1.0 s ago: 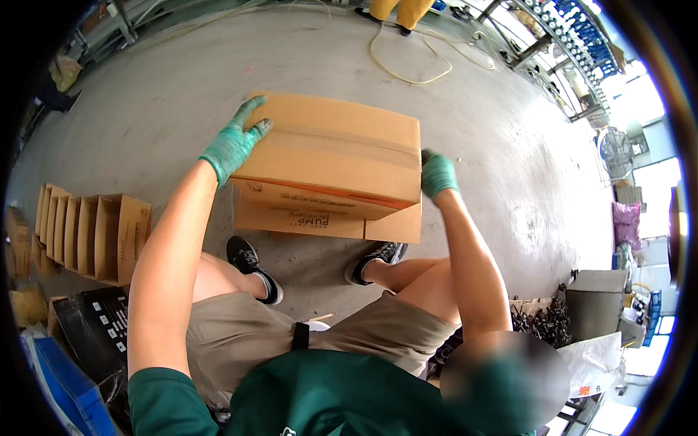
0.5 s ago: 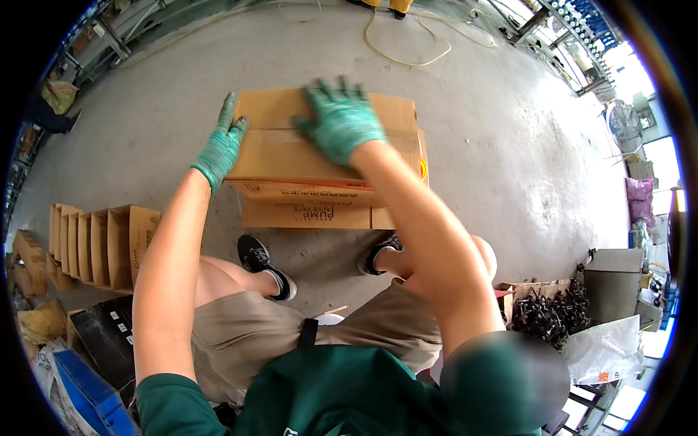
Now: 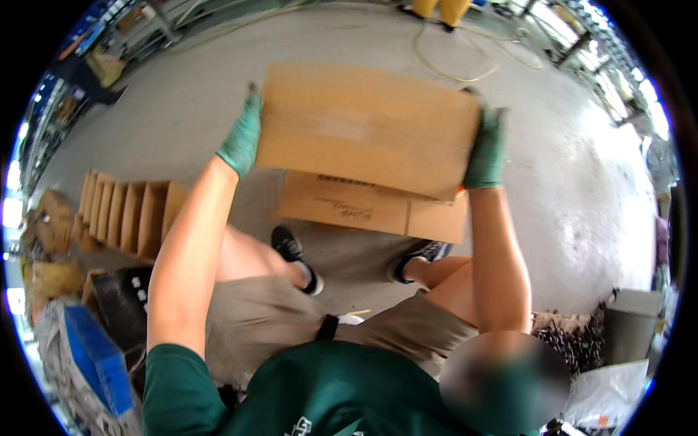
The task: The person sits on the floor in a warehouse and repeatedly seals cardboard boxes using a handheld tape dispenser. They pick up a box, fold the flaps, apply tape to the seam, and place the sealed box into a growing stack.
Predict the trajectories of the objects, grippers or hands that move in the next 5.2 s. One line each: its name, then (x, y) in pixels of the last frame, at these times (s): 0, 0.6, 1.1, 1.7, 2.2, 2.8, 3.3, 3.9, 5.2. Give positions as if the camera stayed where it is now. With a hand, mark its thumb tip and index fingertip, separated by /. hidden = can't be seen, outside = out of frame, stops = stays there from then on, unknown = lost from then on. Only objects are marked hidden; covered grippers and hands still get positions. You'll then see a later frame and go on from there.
taped brown cardboard box: (365, 131) (227, 127) (200, 235) (199, 229) (186, 219) stops
brown cardboard carton with orange stripe: (371, 205) (371, 205) (371, 205) (371, 205) (371, 205) (371, 205) (379, 174) (374, 145) (345, 103)
orange and blue tape dispenser: (460, 192) (460, 192) (460, 192) (412, 164) (429, 169) (442, 166) (442, 165) (464, 161) (443, 185)
left hand: (251, 83)/(273, 93) (157, 147)/(170, 148) (193, 274)/(195, 274) (225, 237)/(218, 233) (216, 214)/(221, 215) (289, 162)/(289, 153) (287, 152)/(284, 146) (259, 125)/(262, 121) (259, 146)/(257, 120)
right hand: (495, 106)/(463, 92) (365, 123)/(350, 73) (395, 138)/(383, 118) (400, 168)/(391, 158) (427, 169)/(421, 159) (435, 193)/(430, 181) (437, 194)/(429, 184) (442, 180)/(440, 172) (433, 125)/(413, 97)

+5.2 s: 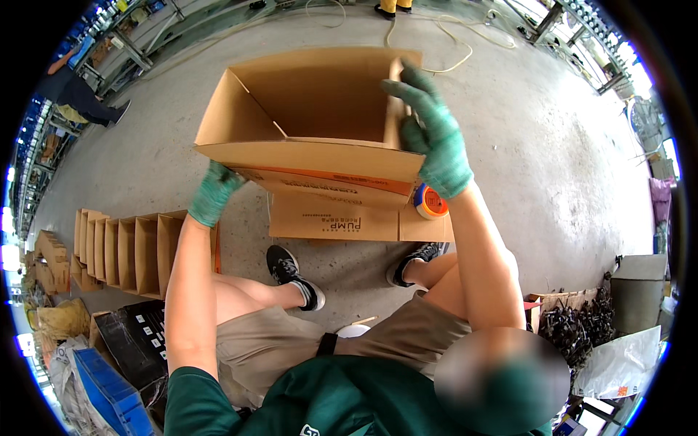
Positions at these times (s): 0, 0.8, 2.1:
brown cardboard carton with orange stripe: (314, 129) (341, 139) (349, 159)
orange and blue tape dispenser: (430, 198) (430, 198) (443, 189)
left hand: (240, 171)/(234, 144) (268, 138)/(250, 122) (265, 135)/(261, 112)
right hand: (416, 127)/(391, 102) (422, 88)/(427, 79) (429, 195)/(426, 182)

